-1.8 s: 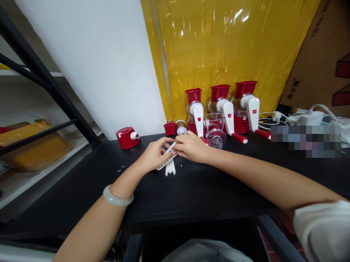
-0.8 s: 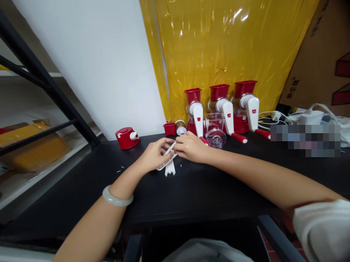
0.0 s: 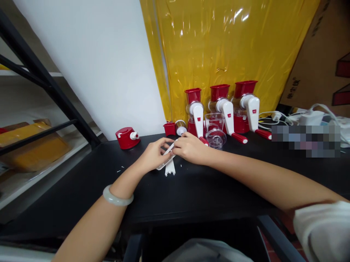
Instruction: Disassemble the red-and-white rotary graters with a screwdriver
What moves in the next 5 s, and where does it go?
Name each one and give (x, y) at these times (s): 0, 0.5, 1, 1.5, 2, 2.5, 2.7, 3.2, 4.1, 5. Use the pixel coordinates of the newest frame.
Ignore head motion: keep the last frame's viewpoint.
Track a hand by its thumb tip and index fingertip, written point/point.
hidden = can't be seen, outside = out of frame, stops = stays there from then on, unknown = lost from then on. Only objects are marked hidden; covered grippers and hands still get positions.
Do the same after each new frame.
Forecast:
left hand: (174, 153)/(173, 142) (173, 156)/(172, 144) (171, 156)/(172, 144) (172, 156)/(172, 145) (173, 158)/(173, 146) (174, 158)/(173, 147) (173, 157)/(173, 147) (175, 156)/(173, 147) (177, 156)/(175, 146) (178, 159)/(178, 144)
right hand: (174, 151)/(175, 152) (174, 151)/(175, 152) (173, 151)/(171, 152) (182, 162)/(183, 162) (183, 167)/(186, 164) (182, 165)/(185, 164) (180, 159)/(182, 158) (180, 152)/(179, 147) (180, 153)/(178, 148) (181, 156)/(178, 150)

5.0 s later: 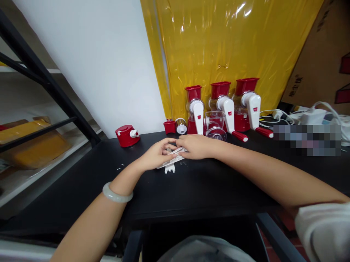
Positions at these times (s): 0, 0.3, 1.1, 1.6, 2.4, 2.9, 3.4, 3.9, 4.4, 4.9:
white crank handle with red grip: (171, 157) (171, 158) (172, 160) (173, 161) (174, 161) (174, 161) (174, 162) (170, 159) (148, 143) (142, 151)
left hand: (178, 157)/(178, 143) (177, 158)/(178, 143) (178, 160)/(179, 146) (179, 162)/(180, 148) (179, 164)/(181, 146) (180, 164)/(182, 145) (179, 163)/(182, 145) (178, 154)/(178, 139) (156, 137)/(154, 137) (146, 147)/(142, 149)
right hand: (180, 155)/(178, 149) (179, 155)/(179, 151) (183, 158)/(182, 153) (183, 159)/(182, 155) (186, 159)/(184, 157) (186, 159)/(184, 157) (186, 158)/(183, 156) (181, 151)/(179, 149) (175, 144)/(167, 138) (174, 167)/(163, 172)

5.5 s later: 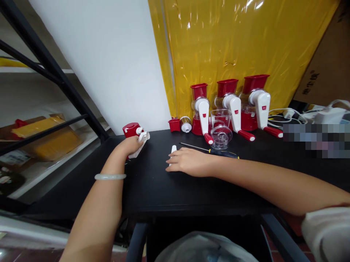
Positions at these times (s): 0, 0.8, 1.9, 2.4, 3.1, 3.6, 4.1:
white crank handle with red grip: (139, 145) (143, 148) (140, 151) stops
white notched cover plate: (174, 151) (175, 165) (175, 156) (176, 157) (175, 157) (171, 159) (174, 145)
left hand: (143, 142)/(140, 143) (147, 145)/(143, 145) (148, 147)/(143, 146) (150, 141)/(142, 138) (153, 138)/(147, 132) (159, 139)/(157, 133) (167, 134)/(173, 134)
right hand: (175, 169)/(169, 172) (174, 168)/(170, 171) (171, 175)/(168, 178) (172, 179)/(170, 182) (175, 183)/(167, 186) (172, 178)/(172, 181) (176, 141)/(171, 142)

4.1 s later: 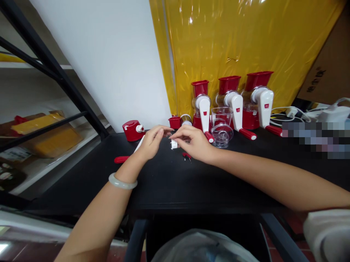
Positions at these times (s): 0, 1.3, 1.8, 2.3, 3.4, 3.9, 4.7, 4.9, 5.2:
white crank handle with red grip: (138, 147) (138, 147) (138, 147) (139, 148) (138, 147) (139, 147) (139, 148) (140, 149) (131, 153)
white notched cover plate: (174, 143) (140, 154) (139, 156) (137, 159) stops
clear plastic grater housing: (221, 128) (221, 128) (221, 128) (221, 128) (221, 128) (221, 126) (230, 120) (233, 118) (243, 110)
left hand: (167, 132)/(173, 132) (145, 147)/(141, 145) (145, 148)/(138, 139) (142, 154)/(140, 146) (144, 149)/(139, 143) (143, 147)/(140, 141) (144, 150)/(142, 142) (146, 150)/(141, 140) (154, 131)/(147, 124)
right hand: (175, 139)/(171, 141) (180, 132)/(179, 132) (181, 133)/(179, 134) (180, 135)/(178, 136) (209, 104)/(209, 93) (216, 121)/(211, 106) (227, 113)/(220, 93) (235, 107)/(228, 84) (235, 87)/(231, 64)

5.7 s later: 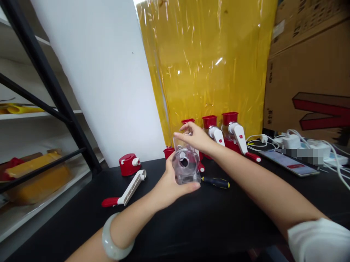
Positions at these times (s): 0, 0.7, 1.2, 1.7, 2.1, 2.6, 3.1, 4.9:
clear plastic grater housing: (185, 161) (160, 160) (151, 155) (154, 156) (153, 159) (154, 159) (155, 161) (160, 164)
black and yellow screwdriver: (207, 180) (207, 180) (206, 180) (208, 173) (214, 155) (212, 158) stops
left hand: (197, 180)/(179, 151) (148, 155)/(160, 152) (139, 156)/(151, 150) (144, 156)/(151, 152) (146, 157)/(151, 155) (147, 158)/(152, 155) (148, 159)/(152, 157) (152, 162)/(160, 160)
right hand: (173, 134)/(180, 130) (188, 160)/(180, 153) (213, 186)/(217, 179) (218, 174)/(220, 172) (222, 156)/(225, 154) (220, 161)/(222, 157) (217, 160)/(218, 151) (221, 150)/(220, 142)

